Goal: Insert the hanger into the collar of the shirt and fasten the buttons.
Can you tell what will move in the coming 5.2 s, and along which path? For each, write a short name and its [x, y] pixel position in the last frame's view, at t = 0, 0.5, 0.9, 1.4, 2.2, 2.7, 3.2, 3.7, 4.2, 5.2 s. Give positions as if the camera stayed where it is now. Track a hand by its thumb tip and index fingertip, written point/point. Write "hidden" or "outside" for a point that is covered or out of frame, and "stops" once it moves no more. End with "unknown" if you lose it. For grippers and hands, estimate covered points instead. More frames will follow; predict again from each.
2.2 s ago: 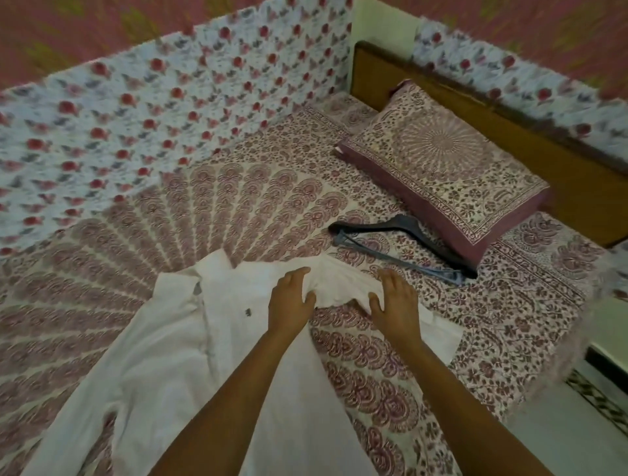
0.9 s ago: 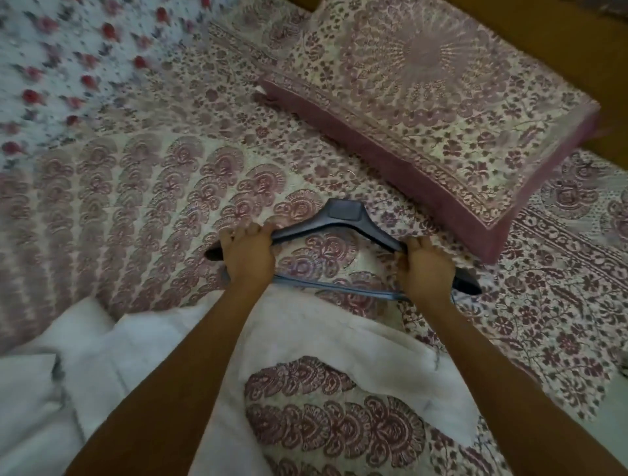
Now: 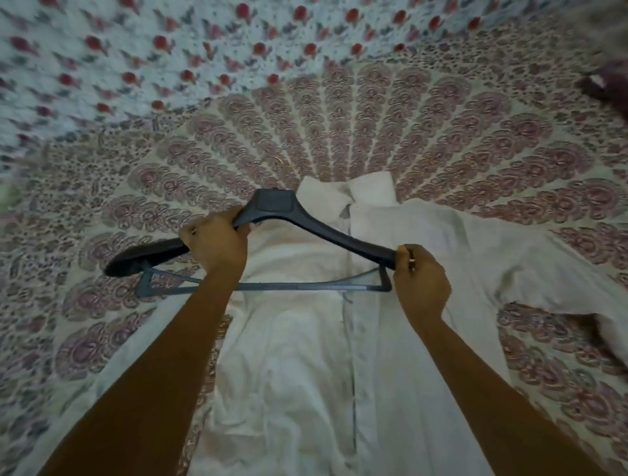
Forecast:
white button-up shirt: [353, 348] [355, 333] [364, 329] [367, 328] [366, 317] [360, 324] [366, 330] [348, 330] [348, 327] [369, 340]
black hanger with blue-grey bar: [271, 226] [223, 223] [235, 225] [338, 202] [363, 195] [370, 193] [373, 194] [367, 203] [344, 205] [343, 215]
left hand: [237, 218]/[236, 210] [195, 222]/[192, 217] [209, 229]/[209, 227] [322, 208]/[317, 201] [346, 202]/[352, 185] [336, 242]/[346, 236] [313, 228]/[315, 227] [279, 188]/[286, 197] [338, 216]/[332, 209] [326, 359]/[333, 348]
right hand: [406, 246]/[401, 251] [344, 260]/[357, 249] [381, 229]/[381, 237] [368, 223]/[364, 215] [375, 201]/[374, 162] [385, 186]/[379, 168] [384, 191]/[380, 171] [382, 201]/[379, 177] [343, 206]/[343, 178] [364, 367]/[360, 347]

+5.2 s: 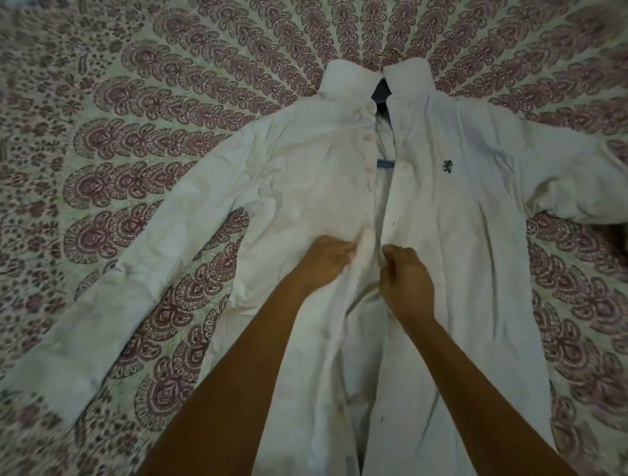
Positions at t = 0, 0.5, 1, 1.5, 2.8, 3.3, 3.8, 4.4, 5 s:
white button-up shirt: [383, 255] [376, 281] [377, 285] [378, 311] [370, 354] [370, 345] [376, 327] [381, 313] [381, 309]
left hand: [349, 255]/[355, 248] [313, 353]/[315, 344] [347, 413]/[329, 389] outside/[358, 435] [355, 432]/[364, 432] [363, 430]/[366, 417] [364, 427]/[372, 420] [365, 435]/[366, 438] [361, 418]/[359, 427]
right hand: [388, 265]/[384, 248] [363, 400]/[376, 358] outside/[380, 441] outside [380, 452]/[376, 434] [382, 456]/[375, 433] [381, 452]/[374, 438] [375, 432]/[375, 430] [375, 433]/[373, 431]

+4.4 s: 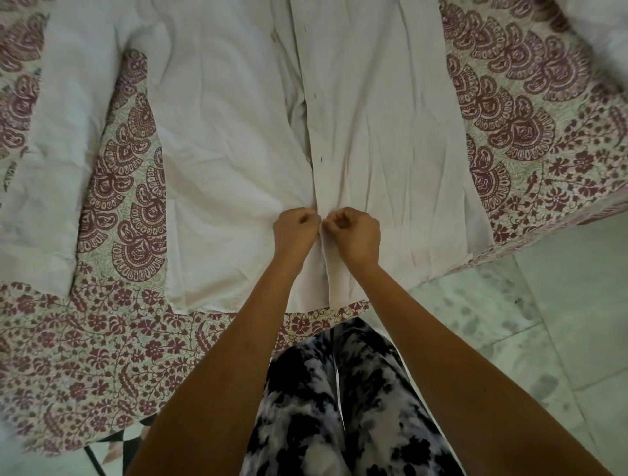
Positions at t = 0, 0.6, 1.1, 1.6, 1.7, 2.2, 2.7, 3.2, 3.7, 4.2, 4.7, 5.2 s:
white button-up shirt: [304, 108] [305, 106] [302, 99] [298, 82] [300, 82] [301, 93] [309, 96] [311, 89] [311, 86] [306, 85] stops
left hand: [317, 221]/[321, 227] [314, 216]/[314, 222] [316, 216]/[310, 218] [297, 155]/[294, 155] [298, 138]/[303, 137] [297, 151]/[303, 153] [304, 155]/[308, 157] [315, 159]/[317, 156] [312, 161]/[316, 155] [313, 153]/[317, 158] [307, 154]/[310, 160] [305, 156]/[304, 159]
right hand: [327, 219]/[327, 220] [327, 221]/[325, 221] [326, 221]/[324, 220] [332, 170]/[331, 169] [318, 161]/[323, 151] [300, 172]/[325, 150] [330, 162]/[326, 168] [324, 164]/[319, 166] [329, 161]/[319, 162] [316, 154]/[318, 162] [315, 150]/[314, 160] [320, 159]/[317, 165]

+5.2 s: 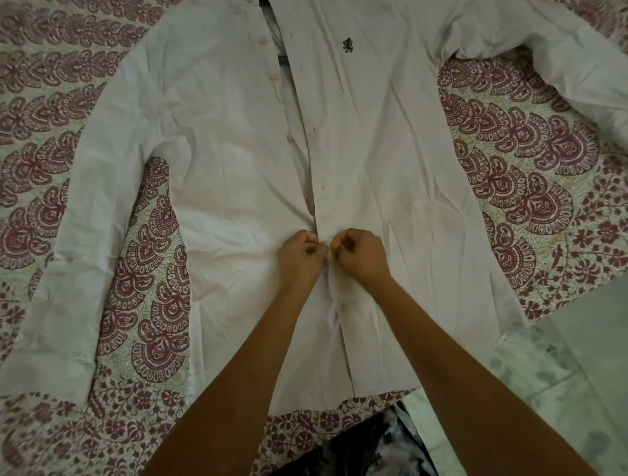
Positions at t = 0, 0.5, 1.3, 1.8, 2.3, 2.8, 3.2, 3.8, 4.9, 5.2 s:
left hand: [323, 244]/[322, 248] [324, 247]/[321, 249] [298, 220]/[301, 217] [297, 187]/[298, 192] [291, 202]/[291, 196] [292, 199]/[303, 191] [288, 196]/[291, 192] [312, 190]/[312, 190] [302, 196]/[312, 187] [314, 183]/[316, 195]
right hand: [338, 246]/[335, 252] [338, 248]/[334, 251] [336, 214]/[337, 211] [332, 186]/[333, 183] [336, 190]/[335, 198] [327, 193]/[324, 202] [326, 192]/[325, 199] [325, 194]/[323, 205] [321, 190]/[317, 189] [316, 186]/[316, 190]

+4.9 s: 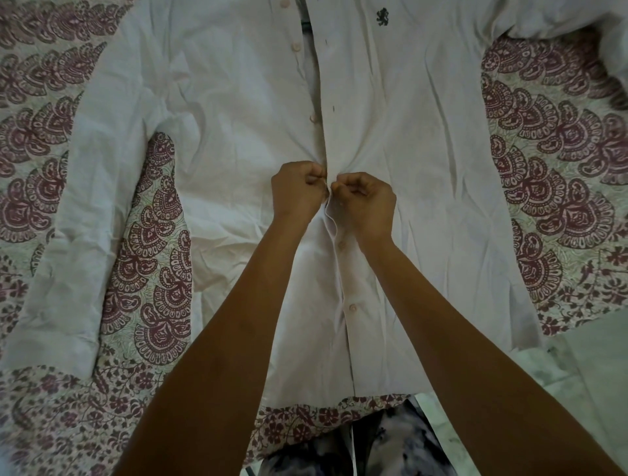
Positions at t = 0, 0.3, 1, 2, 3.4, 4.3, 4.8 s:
left hand: [317, 189]/[328, 179] [331, 176]/[333, 189] [322, 177]/[323, 182] [301, 118]/[307, 110] [317, 118]/[321, 111] [315, 107]/[316, 108] [311, 107]/[309, 110]
right hand: [338, 184]/[333, 182] [333, 179]/[332, 183] [337, 185]/[331, 187] [319, 142]/[332, 113] [330, 109]/[326, 110] stops

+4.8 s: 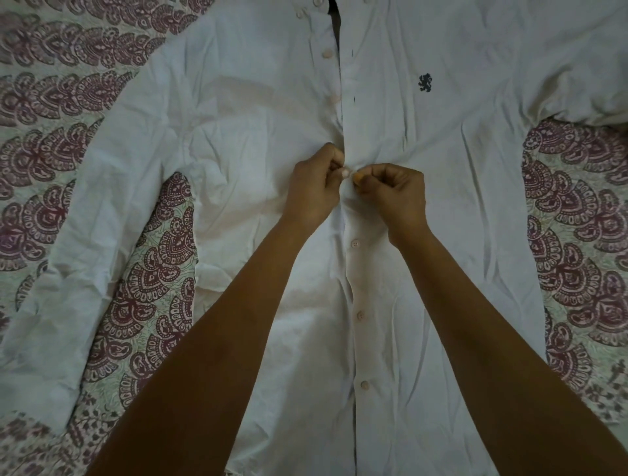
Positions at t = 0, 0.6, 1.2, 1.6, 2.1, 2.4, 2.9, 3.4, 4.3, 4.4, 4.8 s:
white button-up shirt: [351, 231] [353, 228] [351, 223] [354, 221] [354, 222] [353, 223] [353, 222] [354, 222] [351, 223] [351, 225] [351, 217]
left hand: [341, 168]/[339, 171] [333, 156]/[326, 147] [330, 103]/[339, 101] [341, 102]/[343, 102] [342, 104]/[348, 102] [343, 100]/[348, 96] [338, 104]/[344, 102] [338, 110]/[347, 99] [334, 103]/[338, 103] [329, 108]/[334, 105] [322, 86]/[322, 75]
right hand: [359, 175]/[354, 180] [375, 151]/[367, 141] [363, 100]/[366, 105] [361, 112]/[360, 113] [362, 115]/[353, 100] [362, 119]/[351, 103] [364, 116]/[347, 104] [350, 110]/[350, 109] [347, 107]/[347, 111] [347, 109]/[348, 113] [359, 82]/[362, 88]

